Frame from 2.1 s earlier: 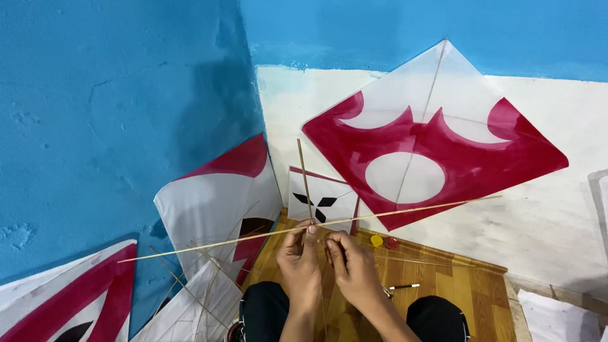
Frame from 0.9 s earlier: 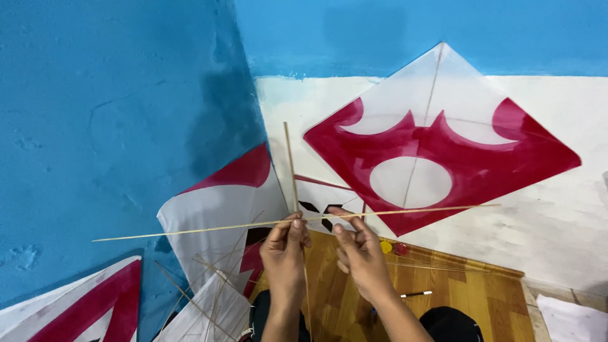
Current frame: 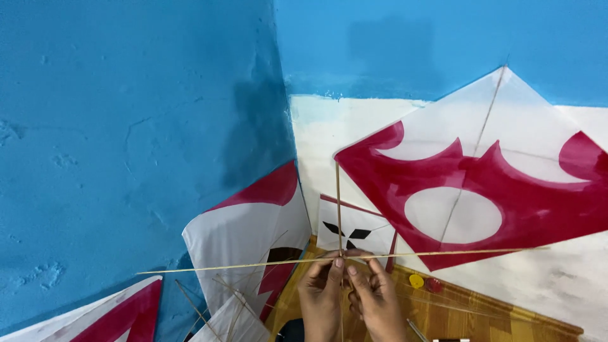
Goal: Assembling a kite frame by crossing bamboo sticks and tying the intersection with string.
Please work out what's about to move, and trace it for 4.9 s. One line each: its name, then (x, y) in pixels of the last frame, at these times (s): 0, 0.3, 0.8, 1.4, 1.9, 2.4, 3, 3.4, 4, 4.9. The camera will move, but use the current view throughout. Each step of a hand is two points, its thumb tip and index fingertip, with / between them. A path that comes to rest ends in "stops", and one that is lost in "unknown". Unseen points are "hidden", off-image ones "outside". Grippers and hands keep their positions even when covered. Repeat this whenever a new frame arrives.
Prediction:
crossed bamboo kite frame: (340, 257) (341, 258) (344, 261) (348, 259) (355, 251) (318, 238) (301, 242) (302, 239) (309, 233) (308, 239)
left hand: (339, 260)/(345, 253) (340, 261)/(345, 255) (343, 262)/(349, 256) (349, 262)/(352, 255) (355, 257)/(357, 259) (320, 247)/(325, 240) (300, 249)/(306, 239) (300, 253)/(307, 247) (164, 311)/(166, 307) (113, 291)/(76, 279)
right hand: (350, 268)/(346, 255) (355, 259)/(346, 259) (359, 263)/(349, 261) (362, 260)/(353, 259) (371, 254)/(360, 251) (413, 259)/(403, 233) (500, 232)/(501, 208) (522, 208)/(505, 202) (536, 210)/(524, 207) (527, 214)/(513, 211)

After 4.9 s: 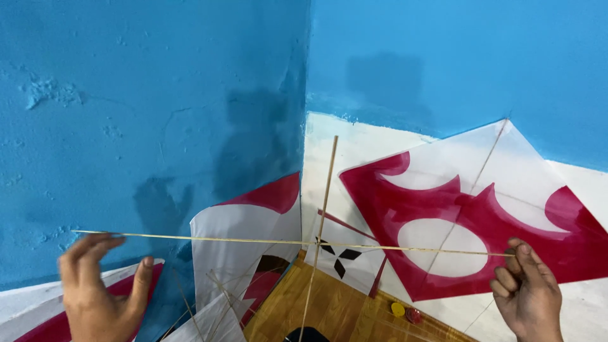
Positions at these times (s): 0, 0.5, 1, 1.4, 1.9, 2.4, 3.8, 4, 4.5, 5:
crossed bamboo kite frame: (317, 244) (322, 247) (317, 243) (312, 241) (302, 247) (292, 251) (243, 245) (242, 247) (240, 241) (234, 247)
left hand: (148, 257)/(119, 239) (149, 251)/(132, 232) (152, 261)/(137, 243) (163, 273)/(148, 255) (158, 266)/(123, 239) (383, 339)/(395, 310) (409, 263)/(433, 252) (413, 262)/(435, 250) (411, 266)/(435, 254) (413, 255)/(432, 246)
right hand: (521, 247)/(509, 243) (527, 249)/(515, 245) (509, 253)/(498, 247) (487, 267)/(476, 263) (508, 263)/(496, 261) (509, 266)/(491, 264) (480, 291)/(471, 282) (482, 283)/(475, 271) (472, 274)/(471, 273) (464, 272)/(458, 260)

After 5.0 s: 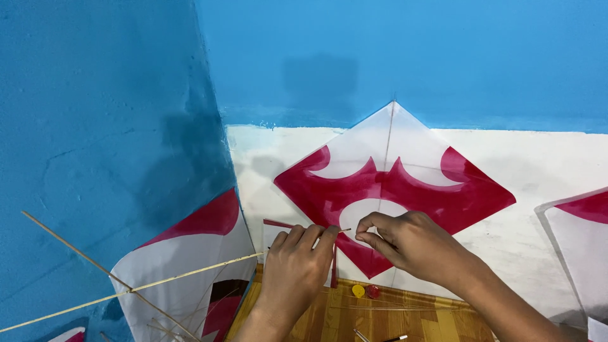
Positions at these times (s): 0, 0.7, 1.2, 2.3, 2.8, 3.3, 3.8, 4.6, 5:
left hand: (321, 241)/(333, 228) (330, 244)/(340, 228) (335, 248)/(341, 234) (349, 251)/(343, 246) (346, 253)/(344, 240) (350, 253)/(346, 248) (355, 268)/(351, 269) (375, 297)/(370, 295) (378, 294)/(369, 294)
right hand: (363, 242)/(359, 233) (363, 232)/(359, 234) (355, 239)/(345, 235) (354, 247)/(346, 243) (352, 246)/(344, 240) (355, 249)/(346, 243) (370, 267)/(363, 262) (384, 274)/(370, 277) (379, 302)/(370, 299)

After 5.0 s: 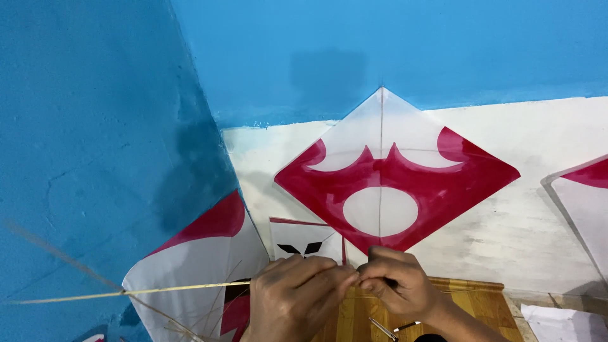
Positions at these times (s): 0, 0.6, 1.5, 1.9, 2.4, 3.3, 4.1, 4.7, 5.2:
crossed bamboo kite frame: (125, 293) (127, 289) (101, 310) (77, 314) (71, 336) (74, 328) outside outside outside
left hand: (356, 274)/(347, 274) (362, 284)/(367, 285) (342, 276)/(351, 269) (367, 316)/(354, 288) (332, 279)/(341, 275) (334, 285)/(342, 279) (345, 286)/(346, 283) (334, 289)/(341, 281) (333, 282)/(343, 278)
right hand: (363, 282)/(356, 280) (377, 266)/(372, 265) (368, 284)/(363, 283) (369, 279)/(367, 273) (362, 288)/(364, 289) (356, 277)/(347, 278) (360, 276)/(360, 285) (357, 271)/(351, 279) (371, 262)/(357, 268)

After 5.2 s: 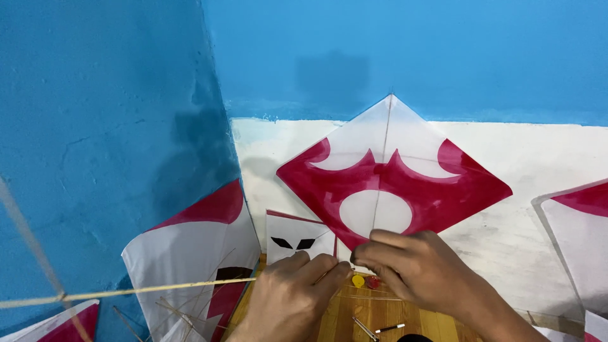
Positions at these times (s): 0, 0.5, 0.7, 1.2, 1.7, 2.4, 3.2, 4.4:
crossed bamboo kite frame: (63, 297) (64, 299) (83, 291) (98, 301) (82, 325) (85, 326) (87, 322) (91, 312)
left hand: (334, 269)/(345, 267) (331, 266)/(340, 262) (333, 278)/(350, 267) (334, 253)/(341, 243) (319, 246)/(327, 243) (329, 250)/(329, 238) (337, 259)/(337, 247) (341, 266)/(344, 256)
right hand: (372, 255)/(358, 259) (368, 273)/(360, 273) (369, 260)/(360, 260) (356, 266)/(345, 264) (355, 282)/(346, 270) (366, 267)/(361, 261) (358, 265)/(349, 264) (367, 266)/(369, 278)

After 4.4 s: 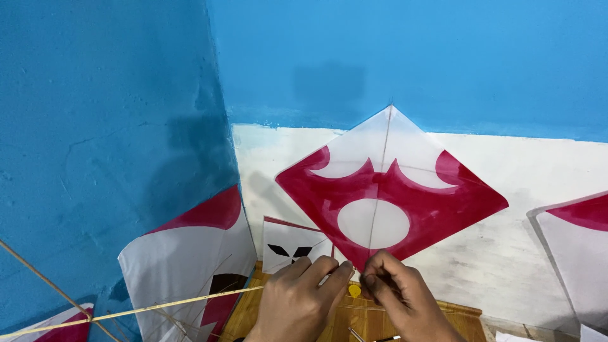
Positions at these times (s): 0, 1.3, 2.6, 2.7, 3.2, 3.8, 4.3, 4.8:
crossed bamboo kite frame: (91, 319) (69, 317) (84, 313) (82, 315) (116, 305) (124, 300) (133, 295) (90, 321)
left hand: (343, 275)/(347, 266) (342, 286)/(352, 280) (337, 287)/(344, 275) (338, 284)/(345, 278) (349, 293)/(349, 289) (356, 290)/(363, 295) (359, 298)/(373, 288) (340, 288)/(348, 288)
right hand: (368, 277)/(370, 289) (370, 301)/(368, 295) (360, 290)/(357, 287) (359, 291)/(350, 280) (366, 294)/(352, 278) (366, 287)/(363, 292) (363, 294)/(364, 301) (365, 309)/(360, 303)

